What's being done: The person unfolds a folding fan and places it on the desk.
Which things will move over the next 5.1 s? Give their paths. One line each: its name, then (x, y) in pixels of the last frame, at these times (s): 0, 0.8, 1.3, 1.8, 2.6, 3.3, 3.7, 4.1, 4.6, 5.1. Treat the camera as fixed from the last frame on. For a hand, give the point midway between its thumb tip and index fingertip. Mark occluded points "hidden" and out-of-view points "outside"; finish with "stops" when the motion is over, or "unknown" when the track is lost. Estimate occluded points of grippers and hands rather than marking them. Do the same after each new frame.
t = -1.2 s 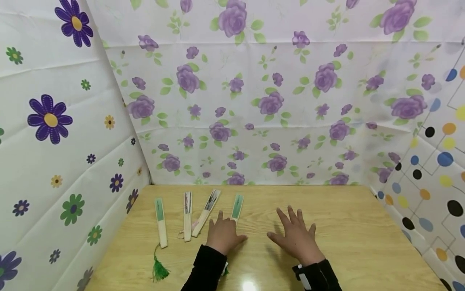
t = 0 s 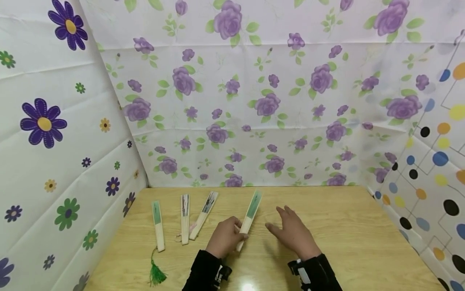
green folding fan with tassel: (249, 219) (260, 220) (261, 216) (261, 213) (259, 214) (259, 208) (258, 209) (258, 207) (258, 204) (257, 204)
left hand: (243, 231) (260, 228) (261, 225) (260, 221) (259, 223) (257, 219) (257, 220) (256, 217) stops

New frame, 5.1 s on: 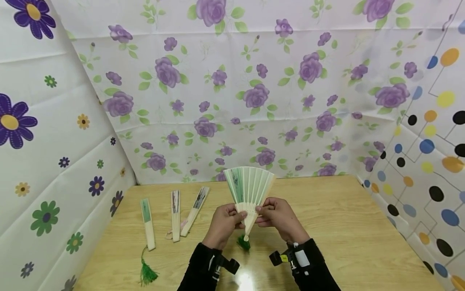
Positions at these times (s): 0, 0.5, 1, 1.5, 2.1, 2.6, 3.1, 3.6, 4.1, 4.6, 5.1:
green folding fan with tassel: (248, 198) (247, 197) (247, 194) (247, 194) (247, 192) (247, 190) (247, 189) (246, 187) stops
left hand: (245, 210) (242, 207) (240, 206) (240, 206) (239, 204) (238, 203) (237, 203) stops

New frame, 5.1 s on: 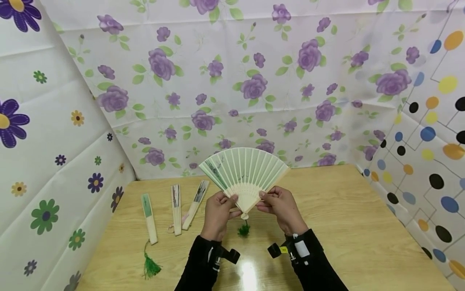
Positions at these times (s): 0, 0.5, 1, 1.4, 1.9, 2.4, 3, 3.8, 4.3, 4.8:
green folding fan with tassel: (244, 178) (243, 175) (243, 176) (242, 174) (242, 172) (242, 172) (240, 170) (238, 168) (238, 167) (236, 164)
left hand: (235, 194) (233, 192) (233, 192) (232, 192) (231, 190) (230, 191) (227, 192) (225, 189) (223, 192) (216, 194)

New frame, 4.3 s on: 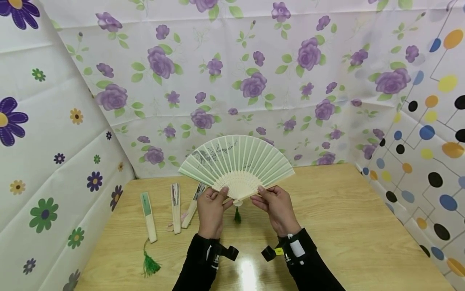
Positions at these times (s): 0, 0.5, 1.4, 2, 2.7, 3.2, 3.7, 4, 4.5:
green folding fan with tassel: (238, 166) (235, 163) (234, 161) (235, 160) (257, 161) (327, 181) (335, 187) (333, 186) (337, 188)
left hand: (222, 191) (216, 192) (216, 190) (213, 193) (243, 184) (298, 184) (307, 187) stops
right hand: (257, 188) (257, 188) (256, 188) (259, 188) (278, 189) (336, 196) (347, 204) (346, 204) (349, 206)

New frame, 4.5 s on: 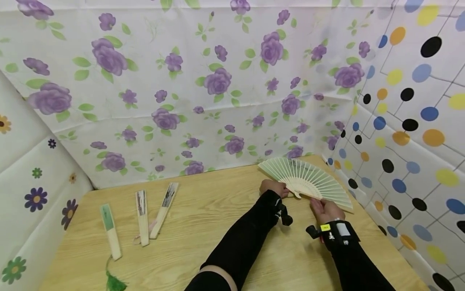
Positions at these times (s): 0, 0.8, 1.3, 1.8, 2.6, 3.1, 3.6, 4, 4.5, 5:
white folding fan with bamboo and blossom print: (164, 209) (164, 209) (164, 209) (164, 209) (169, 201) (172, 213) (201, 197) (217, 199) (218, 198) (219, 193)
left hand: (281, 183) (283, 183) (282, 183) (258, 177) (170, 208) (169, 216) (200, 195) (214, 197) stops
right hand: (317, 197) (318, 200) (323, 203) (310, 197) (211, 207) (210, 209) (204, 188) (213, 194) (214, 197) (218, 196)

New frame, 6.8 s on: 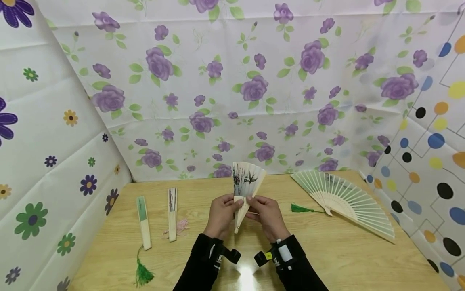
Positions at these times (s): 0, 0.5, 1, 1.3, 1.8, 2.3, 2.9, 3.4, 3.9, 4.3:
white folding fan with bamboo and blossom print: (245, 192) (246, 191) (246, 190) (246, 189) (245, 188) (245, 187) (245, 186) (244, 184) stops
left hand: (239, 196) (240, 195) (239, 195) (239, 194) (237, 193) (236, 192) (235, 191) stops
right hand: (244, 196) (246, 196) (246, 196) (248, 194) (248, 194) (248, 194) (249, 195) (252, 194) stops

